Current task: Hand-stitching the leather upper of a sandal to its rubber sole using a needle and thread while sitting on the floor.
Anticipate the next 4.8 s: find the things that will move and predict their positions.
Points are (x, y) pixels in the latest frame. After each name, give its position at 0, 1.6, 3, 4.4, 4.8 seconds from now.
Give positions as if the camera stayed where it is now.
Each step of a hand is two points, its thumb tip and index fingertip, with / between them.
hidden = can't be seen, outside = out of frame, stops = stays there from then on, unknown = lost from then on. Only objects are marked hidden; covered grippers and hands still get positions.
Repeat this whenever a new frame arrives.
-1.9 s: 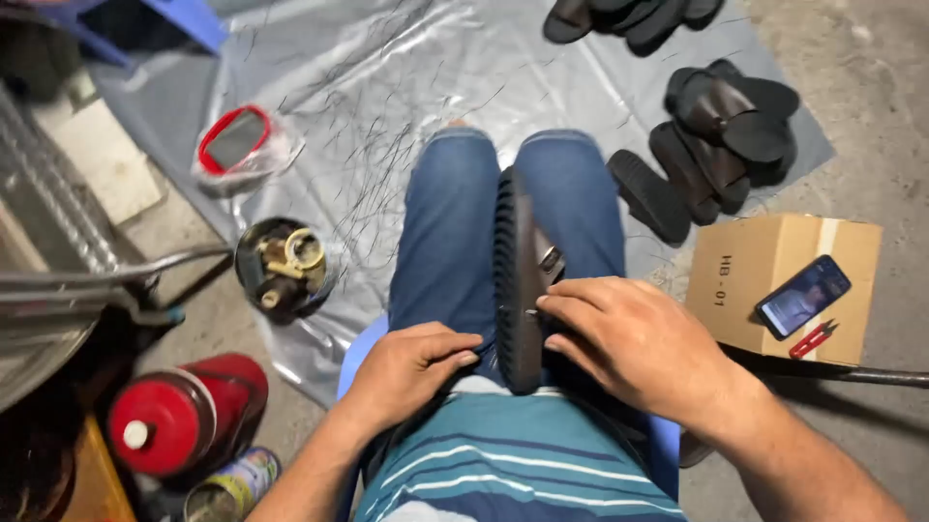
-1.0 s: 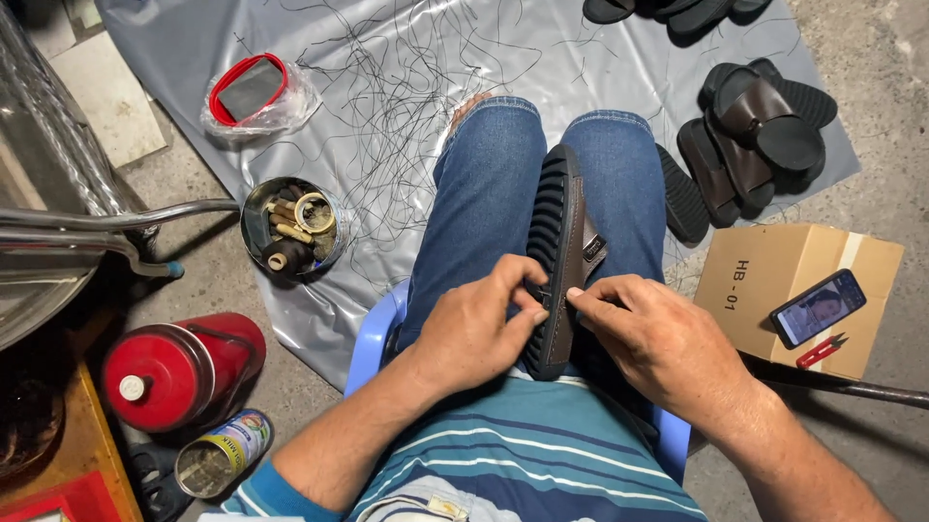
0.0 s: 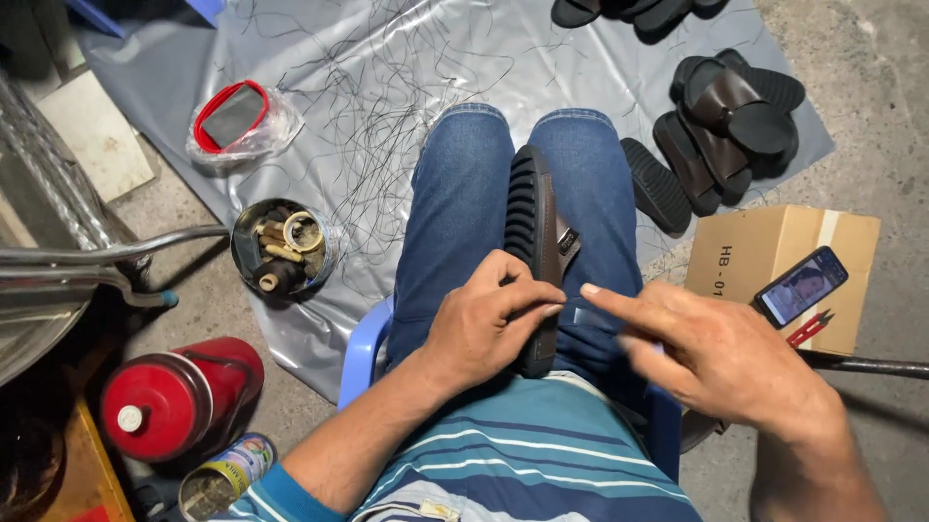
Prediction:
stitching awl needle: (585, 306) hidden hidden (549, 283) (556, 285)
black stitching thread: (572, 304) (571, 301) (509, 291) hidden hidden
left hand: (552, 310)/(560, 294) (521, 328)/(530, 303) (405, 253)/(419, 278) (527, 312)/(522, 250) (537, 309)/(534, 249)
right hand: (633, 346)/(587, 288) (683, 277)/(666, 273) (607, 313)/(575, 265) (595, 301)/(548, 275) (586, 291)/(553, 275)

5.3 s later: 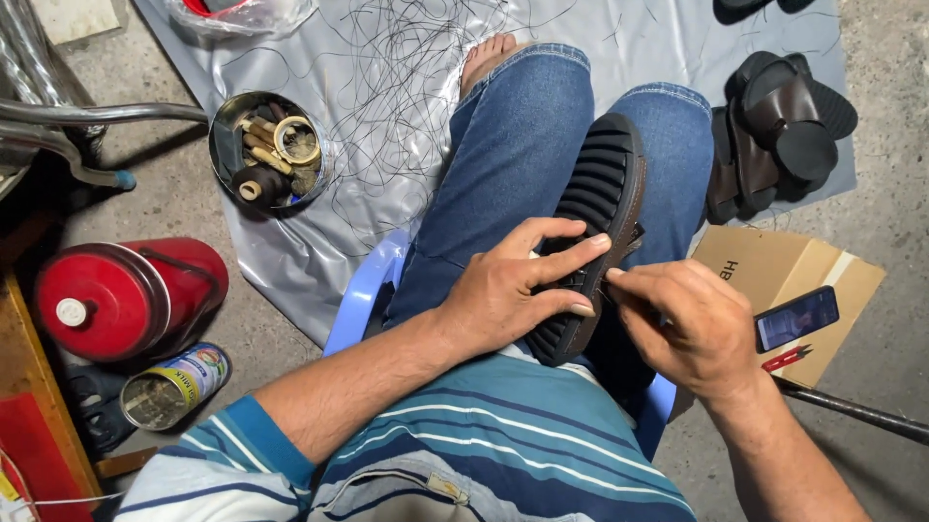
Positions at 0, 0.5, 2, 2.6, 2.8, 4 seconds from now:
brown leather sandal with black ribbed sole: (595, 236) (598, 242) (624, 252) (620, 259) (604, 257) (594, 252)
stitching awl needle: (610, 284) (603, 280) (614, 312) (629, 306) (633, 304) (611, 273)
black stitching thread: hidden (563, 285) (598, 304) (611, 296) (596, 292) (562, 269)
left hand: (586, 308)/(600, 245) (513, 316)/(520, 313) (584, 326)/(597, 311) (565, 300)/(591, 268) (548, 296)/(562, 276) (485, 221)/(495, 180)
right hand: (622, 294)/(615, 277) (633, 311)/(615, 283) (613, 317)/(619, 322) (661, 312)/(677, 269) (627, 303)/(618, 287) (656, 313)/(617, 272)

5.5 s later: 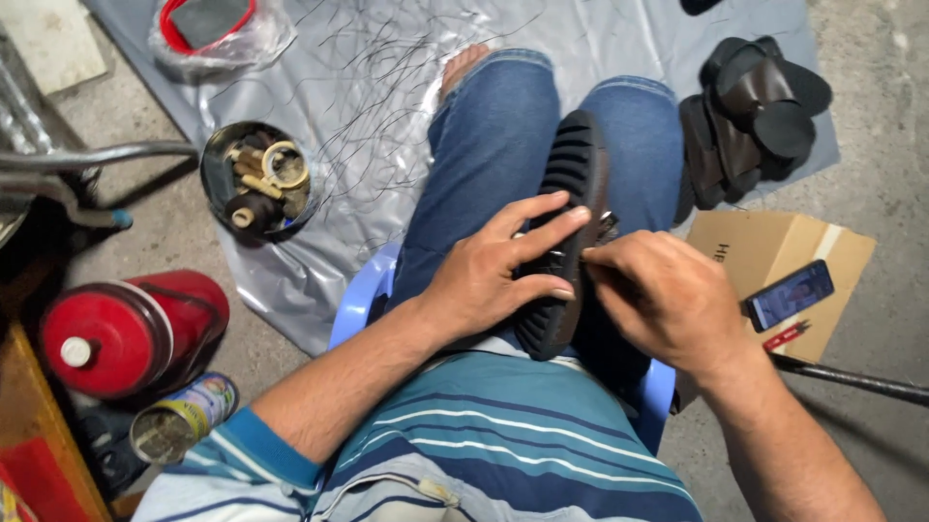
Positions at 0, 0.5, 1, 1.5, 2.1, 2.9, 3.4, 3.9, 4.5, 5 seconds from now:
brown leather sandal with black ribbed sole: (566, 232) (590, 239) (573, 236) (577, 233) (597, 240) (580, 243) (574, 230) (570, 243) (566, 239) (568, 235)
stitching awl needle: (584, 260) (584, 259) (585, 259) (606, 264) (634, 270) (628, 262) (625, 258) (635, 277) (584, 252) (584, 249)
black stitching thread: hidden hidden (558, 250) (635, 244) (598, 264) hidden hidden hidden hidden hidden
left hand: (575, 294)/(583, 209) (450, 314)/(458, 315) (547, 265)/(546, 236) (557, 272)/(592, 229) (562, 269)/(572, 260) (534, 283)/(562, 246) (503, 421)/(519, 431) (521, 272)/(559, 234) (535, 260)/(551, 195) (557, 277)/(571, 200)
right hand: (597, 284)/(586, 256) (611, 292)/(595, 256) (598, 286)/(587, 257) (714, 290)/(676, 225) (632, 277)/(638, 298) (620, 283)/(623, 245) (596, 247)/(594, 239) (602, 267)/(599, 262) (634, 281)/(591, 245) (632, 276)/(587, 241)

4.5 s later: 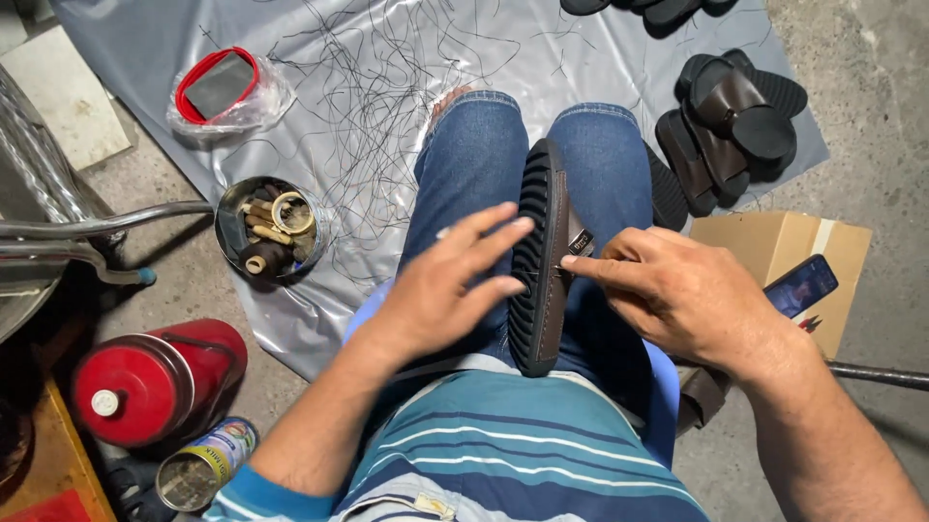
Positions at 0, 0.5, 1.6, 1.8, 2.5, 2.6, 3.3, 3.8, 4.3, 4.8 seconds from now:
brown leather sandal with black ribbed sole: (543, 258) (542, 254) (538, 252) (542, 247) (544, 250) (541, 248) (569, 256) (571, 254) (552, 256) (549, 253)
stitching awl needle: (560, 268) (561, 266) (567, 266) (559, 257) (569, 266) (571, 267) (593, 278) (591, 271) (588, 264) (614, 275)
black stitching thread: hidden hidden hidden (517, 276) (543, 276) (545, 276) (572, 275) (560, 273) (549, 271) hidden
left hand: (512, 281)/(518, 219) (537, 295)/(540, 222) (537, 287)/(533, 226) (476, 299)/(480, 295) (508, 282)/(575, 237) (504, 280)/(568, 237) (546, 283)/(555, 272) (546, 302)/(556, 293) (518, 297)/(533, 291) (530, 294)/(535, 244)
right hand: (611, 292)/(566, 261) (609, 287)/(563, 258) (579, 275)/(571, 258) (584, 284)/(567, 258) (600, 308)/(571, 264) (651, 300)/(611, 244) (602, 275)/(605, 276) (848, 206)/(814, 191) (577, 259)/(568, 254) (583, 264)/(574, 257)

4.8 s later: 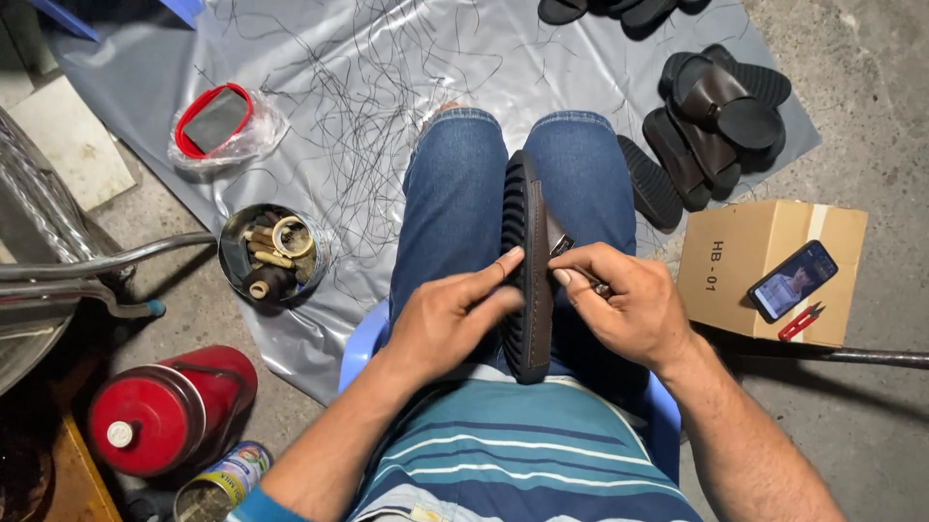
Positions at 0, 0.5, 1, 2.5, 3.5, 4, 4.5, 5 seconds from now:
brown leather sandal with black ribbed sole: (528, 267) (528, 271) (522, 266) (519, 250) (528, 253) (548, 256) (535, 257) (525, 260)
stitching awl needle: (592, 284) (566, 276) (541, 269) (543, 259) (554, 272) (561, 279) (565, 267) (569, 256)
black stitching thread: hidden hidden hidden (503, 279) (581, 266) (548, 279) hidden hidden
left hand: (513, 308)/(514, 259) (353, 225)/(356, 241) (522, 300)/(519, 224) (473, 306)/(482, 301) (559, 293)/(563, 237) (526, 287)/(534, 273) (519, 304)/(529, 292) (496, 298)/(506, 294)
right hand: (563, 275)/(553, 269) (606, 298)/(564, 260) (591, 290)/(544, 262) (570, 282)/(552, 255) (659, 288)/(603, 245) (578, 279)/(574, 275) (776, 171)/(778, 166) (554, 255)/(546, 252)

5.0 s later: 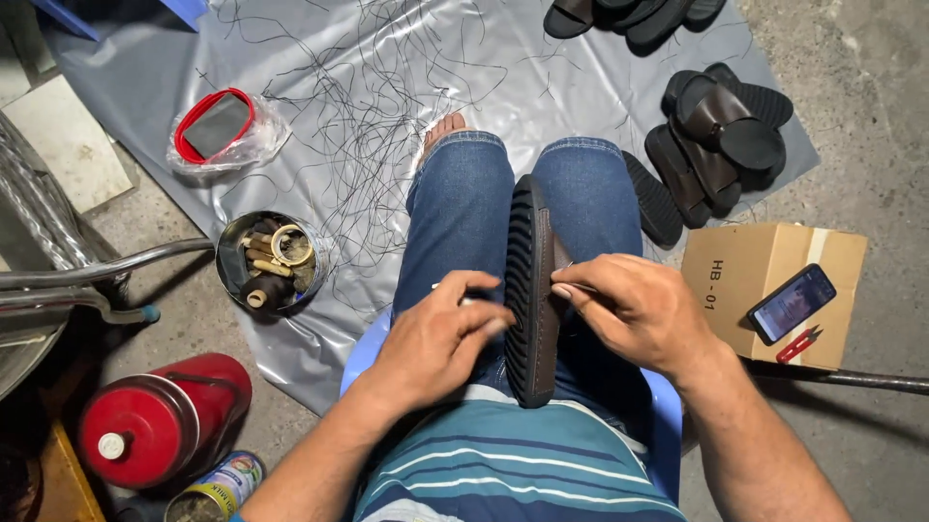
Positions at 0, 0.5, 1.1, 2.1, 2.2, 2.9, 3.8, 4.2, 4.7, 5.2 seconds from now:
brown leather sandal with black ribbed sole: (533, 290) (534, 288) (531, 290) (529, 288) (529, 285) (525, 284) (530, 282) (532, 286) (554, 285) (557, 291)
stitching awl needle: (578, 289) (594, 288) (559, 286) (558, 286) (558, 286) (557, 288) (546, 279) (559, 286) (576, 294) hidden
black stitching thread: hidden hidden hidden hidden hidden hidden (526, 284) (601, 270) hidden hidden
left hand: (503, 329)/(512, 324) (530, 330)/(521, 266) (400, 235)/(387, 237) (539, 320)/(535, 239) (542, 317)/(540, 239) (545, 315)/(538, 239) (512, 284)/(523, 253) (511, 297)/(556, 246) (537, 287)/(546, 283) (528, 329)/(541, 315)
right hand: (562, 287)/(554, 283) (561, 277)/(558, 275) (608, 310)/(565, 279) (605, 312)/(560, 278) (605, 313)/(561, 276) (568, 294)/(558, 282) (578, 308)/(553, 275) (677, 316)/(617, 260) (580, 311)/(571, 289) (596, 302)/(594, 299)

